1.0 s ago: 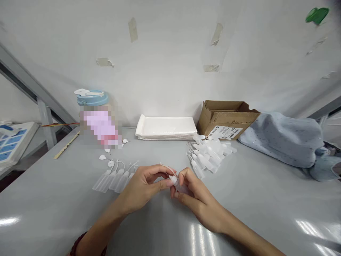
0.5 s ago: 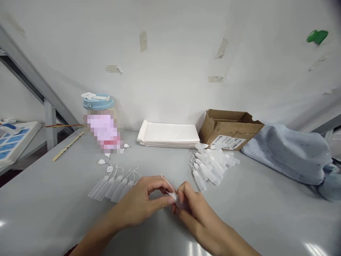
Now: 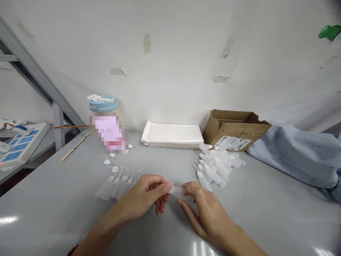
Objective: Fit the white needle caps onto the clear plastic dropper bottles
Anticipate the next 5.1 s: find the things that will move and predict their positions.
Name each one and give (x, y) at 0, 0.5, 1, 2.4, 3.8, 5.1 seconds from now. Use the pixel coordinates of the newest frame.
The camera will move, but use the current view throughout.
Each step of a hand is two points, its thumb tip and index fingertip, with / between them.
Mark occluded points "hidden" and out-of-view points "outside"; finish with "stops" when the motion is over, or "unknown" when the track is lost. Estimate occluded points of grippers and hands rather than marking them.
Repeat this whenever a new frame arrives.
clear dropper bottle with white cap: (177, 191) (185, 190) (183, 197) (214, 166) (181, 150) (181, 150)
clear plastic dropper bottle: hidden (138, 193) (138, 193) (138, 193) (147, 194) (200, 184)
white needle cap: (115, 169) (115, 169) (115, 169) hidden (109, 164) (196, 180)
left hand: (175, 185)/(169, 202) (175, 191)/(177, 194) (177, 195)/(176, 204) (133, 156)/(133, 156) (115, 165)/(117, 162) (196, 177)/(196, 183)
right hand: (183, 202)/(182, 196) (181, 188)/(181, 194) (183, 197)/(179, 194) (212, 164)/(210, 158) (131, 214)/(140, 181) (198, 190)/(194, 179)

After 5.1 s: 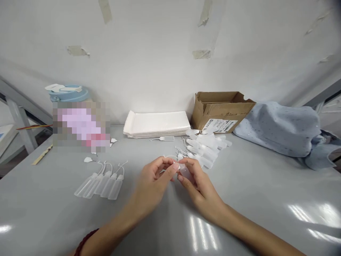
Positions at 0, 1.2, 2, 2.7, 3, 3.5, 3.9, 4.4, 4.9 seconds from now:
clear plastic dropper bottle: (184, 169) (183, 182) (181, 183) (181, 180) (179, 183) (179, 182) (181, 186) (179, 183) (182, 184)
white needle cap: (176, 166) (176, 176) (172, 179) (173, 178) (174, 180) (174, 176) (174, 184) (173, 180) (176, 177)
left hand: (178, 164)/(180, 169) (174, 172)/(176, 174) (172, 180)/(179, 181) (175, 179)/(176, 180) (175, 178)/(169, 195) (176, 180)/(173, 191) (179, 188)/(178, 194) (180, 184)/(171, 196) (178, 180)/(168, 196)
right hand: (182, 176)/(178, 165) (176, 185)/(178, 176) (178, 186)/(174, 178) (184, 185)/(175, 178) (182, 186)/(174, 180) (176, 187)/(174, 176) (170, 191)/(173, 173) (176, 188)/(171, 172) (175, 189)/(173, 177)

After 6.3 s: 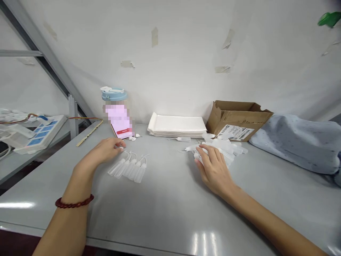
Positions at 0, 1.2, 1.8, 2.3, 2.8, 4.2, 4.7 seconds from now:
clear plastic dropper bottle: (140, 174) (152, 175) (189, 182) (189, 178) (190, 174) (194, 182) (192, 183)
white needle cap: (122, 148) (144, 142) (179, 165) (182, 165) (183, 167) (187, 175) (188, 178)
left hand: (123, 150)/(125, 148) (146, 142)/(146, 140) (182, 168)/(182, 164) (183, 165)/(184, 162) (185, 166)/(181, 164) (189, 174)/(188, 172) (190, 174)/(183, 182)
right hand: (198, 160)/(196, 150) (144, 188)/(146, 165) (186, 194)/(180, 168) (188, 190)/(179, 162) (190, 179)/(181, 170) (190, 177)/(190, 190) (188, 182)/(185, 189)

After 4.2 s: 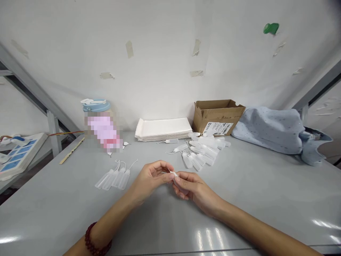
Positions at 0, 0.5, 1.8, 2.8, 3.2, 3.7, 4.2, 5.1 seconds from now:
clear plastic dropper bottle: (180, 180) (179, 181) (181, 184) (181, 178) (179, 180) (184, 176) (182, 180) (196, 163)
white needle cap: (174, 174) (175, 177) (176, 184) (170, 175) (170, 177) (173, 174) (171, 177) (191, 157)
left hand: (174, 173)/(174, 171) (175, 173)/(171, 182) (180, 183)/(169, 200) (174, 176)/(167, 190) (172, 177)/(175, 184) (172, 174)/(177, 171) (173, 176)/(176, 178) (112, 154)/(109, 151)
right hand: (175, 176)/(177, 189) (175, 181)/(173, 189) (174, 187)/(174, 183) (179, 182)/(174, 173) (178, 182)/(172, 178) (179, 177)/(174, 172) (175, 183)/(167, 184) (197, 155)/(206, 149)

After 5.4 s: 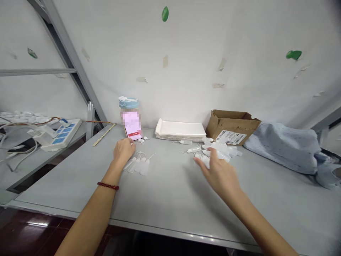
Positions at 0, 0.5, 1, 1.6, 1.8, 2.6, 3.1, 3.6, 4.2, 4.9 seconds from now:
clear plastic dropper bottle: (145, 168) (144, 166) (191, 172) (192, 170) (191, 171) (190, 171) (188, 172) (188, 174) (188, 175) (191, 170)
white needle cap: (134, 144) (134, 145) (163, 145) (188, 161) (188, 163) (188, 164) (188, 165) (188, 169) (188, 170) (186, 166)
left hand: (135, 145)/(132, 142) (134, 146)/(132, 144) (166, 146)/(162, 148) (187, 162)/(185, 164) (188, 163)/(186, 167) (187, 166)/(186, 167) (188, 165)/(186, 168) (189, 170)/(187, 174) (188, 168)/(184, 174) (187, 167)/(187, 172)
right hand: (197, 158)/(207, 152) (135, 175)/(146, 162) (187, 175)/(184, 163) (188, 173)/(188, 167) (188, 174)/(186, 169) (188, 170)/(187, 171) (188, 174)/(186, 176) (190, 177)/(186, 176) (189, 177)/(186, 175) (190, 172)/(189, 169)

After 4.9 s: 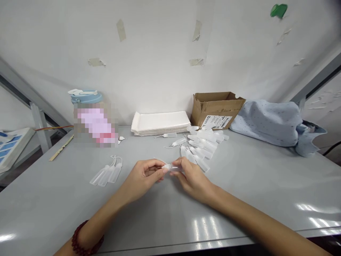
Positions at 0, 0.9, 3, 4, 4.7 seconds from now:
clear plastic dropper bottle: (175, 169) (177, 171) (197, 151) (188, 159) (188, 159)
clear plastic dropper bottle: (115, 174) (115, 174) (115, 174) (115, 174) (121, 169)
white needle cap: (167, 167) (166, 169) (193, 144) (185, 153) (185, 153)
white needle cap: (121, 138) hidden hidden (126, 143) (133, 142)
left hand: (168, 169)/(169, 173) (169, 170)/(168, 180) (134, 138)/(133, 133) (130, 144)/(129, 143) (135, 143)/(137, 140)
right hand: (173, 172)/(172, 168) (170, 171)/(172, 173) (193, 145)/(191, 144) (121, 189)/(124, 168) (116, 179)/(121, 160)

